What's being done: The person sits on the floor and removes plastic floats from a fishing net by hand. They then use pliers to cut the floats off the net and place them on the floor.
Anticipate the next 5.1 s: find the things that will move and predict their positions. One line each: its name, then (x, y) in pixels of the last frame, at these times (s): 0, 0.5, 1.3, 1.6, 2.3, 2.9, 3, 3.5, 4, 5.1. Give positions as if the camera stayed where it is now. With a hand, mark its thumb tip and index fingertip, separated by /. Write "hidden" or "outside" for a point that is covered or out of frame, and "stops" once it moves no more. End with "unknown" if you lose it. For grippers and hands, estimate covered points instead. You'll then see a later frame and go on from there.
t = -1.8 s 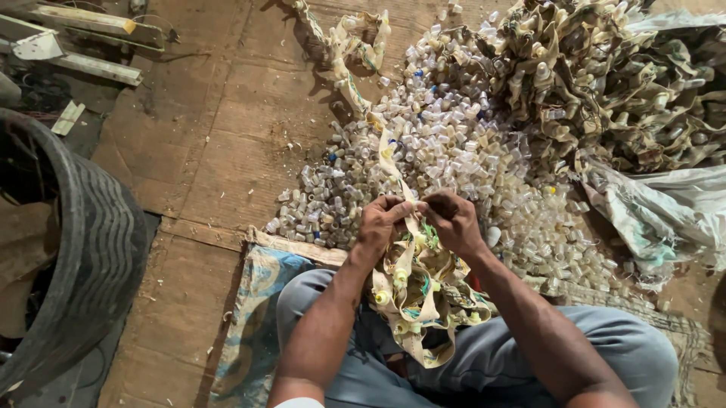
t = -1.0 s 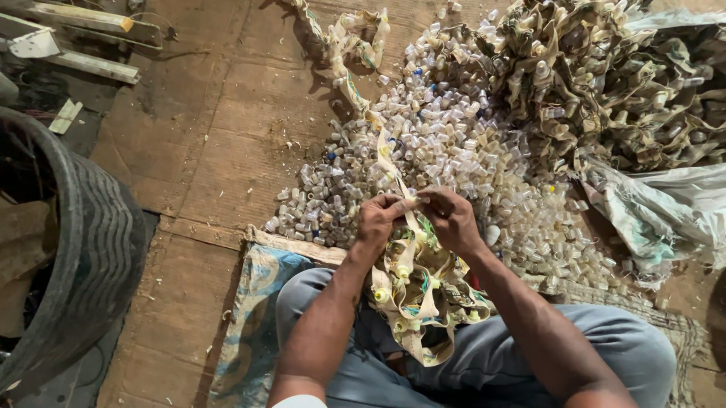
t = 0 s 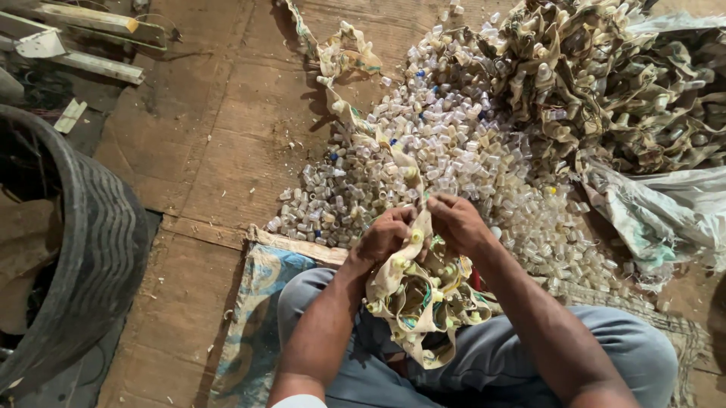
left hand: (403, 235)/(420, 228) (410, 206)/(409, 201) (411, 209)/(413, 205) (416, 223)/(422, 218) (411, 202)/(407, 196) (409, 204)/(407, 200) (410, 205)/(409, 202) (407, 201)/(407, 201) (406, 203)/(404, 203) (408, 196)/(406, 202)
right hand: (431, 198)/(418, 202) (422, 209)/(423, 198) (425, 207)/(423, 203) (439, 196)/(444, 176) (421, 210)/(418, 199) (424, 203)/(423, 198) (424, 204)/(422, 202) (422, 206)/(422, 199) (454, 194)/(452, 172) (427, 208)/(420, 197)

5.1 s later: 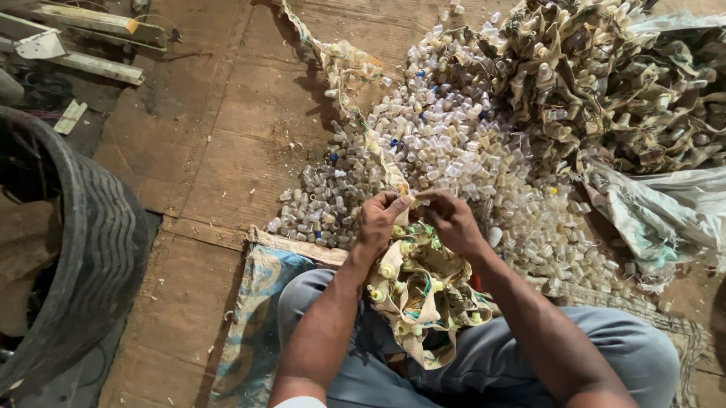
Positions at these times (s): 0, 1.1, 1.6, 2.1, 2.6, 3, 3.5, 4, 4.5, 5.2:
left hand: (407, 198)/(405, 203) (379, 204)/(396, 206) (404, 192)/(414, 201) (407, 200)/(407, 209) (402, 197)/(405, 205) (412, 227)/(418, 231) (423, 212)/(416, 198) (408, 201)/(404, 202) (405, 201)/(402, 202) (418, 219)/(432, 213)
right hand: (426, 210)/(419, 199) (431, 202)/(431, 186) (428, 202)/(425, 194) (425, 202)/(420, 206) (446, 198)/(443, 186) (439, 195)/(428, 197) (430, 213)/(419, 198) (429, 204)/(429, 192) (433, 200)/(433, 192) (442, 195)/(439, 171)

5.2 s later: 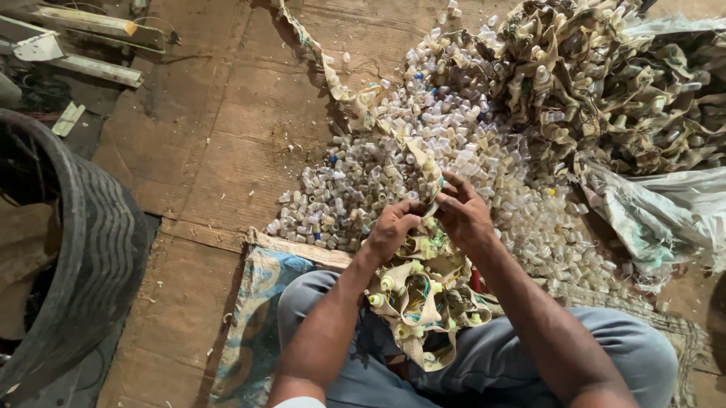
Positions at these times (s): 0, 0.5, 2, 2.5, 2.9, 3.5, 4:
left hand: (419, 218)/(433, 213) (417, 206)/(416, 203) (412, 202)/(412, 205) (409, 202)/(409, 203) (413, 207)/(411, 204) (408, 199)/(408, 203) (403, 200)/(405, 201)
right hand: (443, 194)/(441, 171) (433, 197)/(422, 182) (430, 204)/(428, 199) (447, 204)/(443, 189) (430, 199)/(425, 192) (426, 204)/(422, 196) (426, 214)/(428, 210)

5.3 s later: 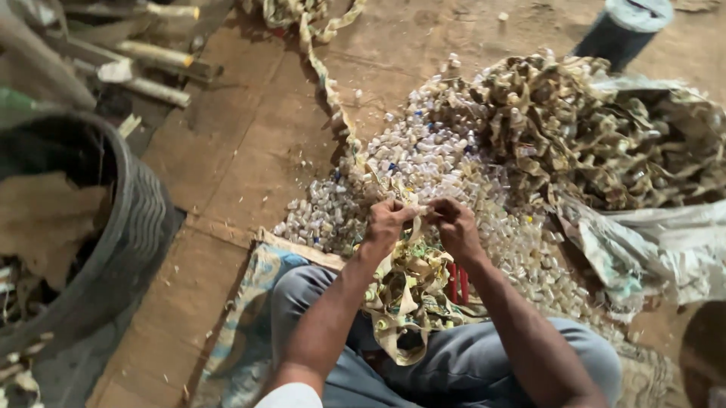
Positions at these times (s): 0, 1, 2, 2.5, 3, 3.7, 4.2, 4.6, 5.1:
left hand: (414, 209)/(409, 213) (408, 237)/(417, 221) (410, 209)/(407, 210) (408, 212)/(405, 211) (421, 234)/(424, 226) (407, 209)/(405, 211) (402, 204)/(401, 204) (403, 230)/(413, 218) (407, 207)/(401, 208)
right hand: (434, 211)/(428, 205) (426, 191)/(417, 202) (422, 209)/(418, 209) (449, 206)/(444, 189) (425, 203)/(422, 215) (418, 204)/(415, 212) (436, 207)/(429, 206) (427, 196)/(415, 212) (419, 208)/(414, 202)

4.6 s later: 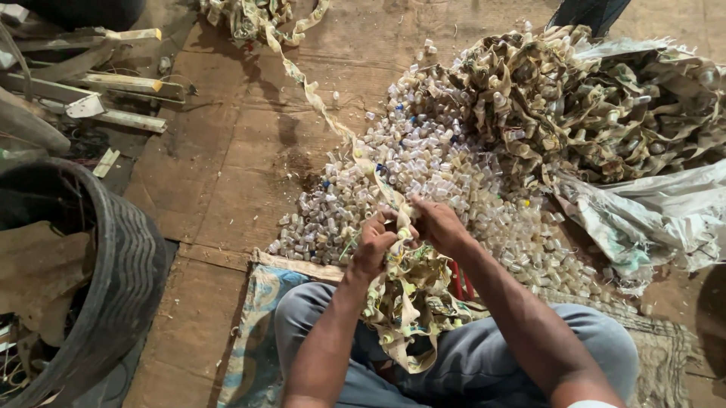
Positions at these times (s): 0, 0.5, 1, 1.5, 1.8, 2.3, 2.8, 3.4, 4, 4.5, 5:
long beige fabric strip with sockets: (406, 252) (407, 250) (404, 249) (402, 250) (402, 249) (396, 250) (416, 252) (410, 251) (410, 255) (421, 250) (414, 254)
small translucent plastic float: hidden hidden (406, 205) (403, 208) (404, 205) (432, 197) hidden hidden hidden hidden hidden
left hand: (396, 236)/(404, 222) (398, 210)/(392, 210) (389, 206)/(383, 211) (391, 208)/(385, 211) (390, 206)/(381, 207) (364, 200)/(354, 204) (403, 242)/(408, 226) (391, 214)/(389, 215) (395, 214)/(389, 218) (401, 231)/(398, 215) (396, 211)/(396, 214)
right hand: (417, 196)/(407, 214) (410, 211)/(404, 203) (404, 209)/(403, 204) (412, 206)/(408, 203) (410, 206)/(407, 200) (434, 196)/(428, 196) (413, 202)/(404, 213) (407, 210)/(406, 208) (408, 217)/(406, 213) (414, 201)/(410, 212) (409, 210)/(405, 203)

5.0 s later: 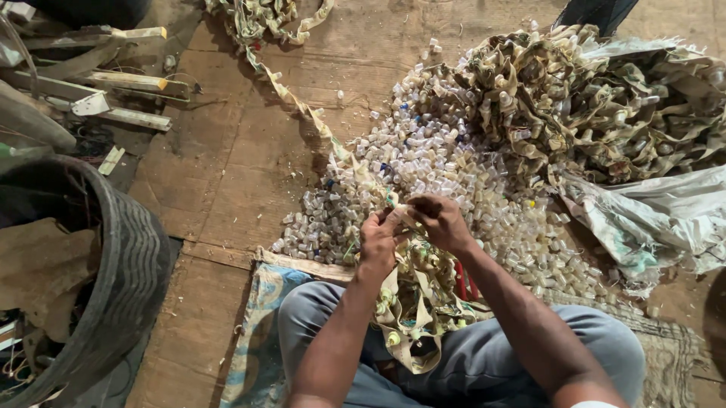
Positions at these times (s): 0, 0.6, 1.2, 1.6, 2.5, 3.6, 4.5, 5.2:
right hand: (410, 210)/(406, 203) (412, 210)/(412, 201) (417, 208)/(413, 200) (444, 197)/(436, 181) (411, 207)/(404, 207) (432, 199)/(437, 183) (409, 210)/(404, 204) (411, 205)/(413, 216)

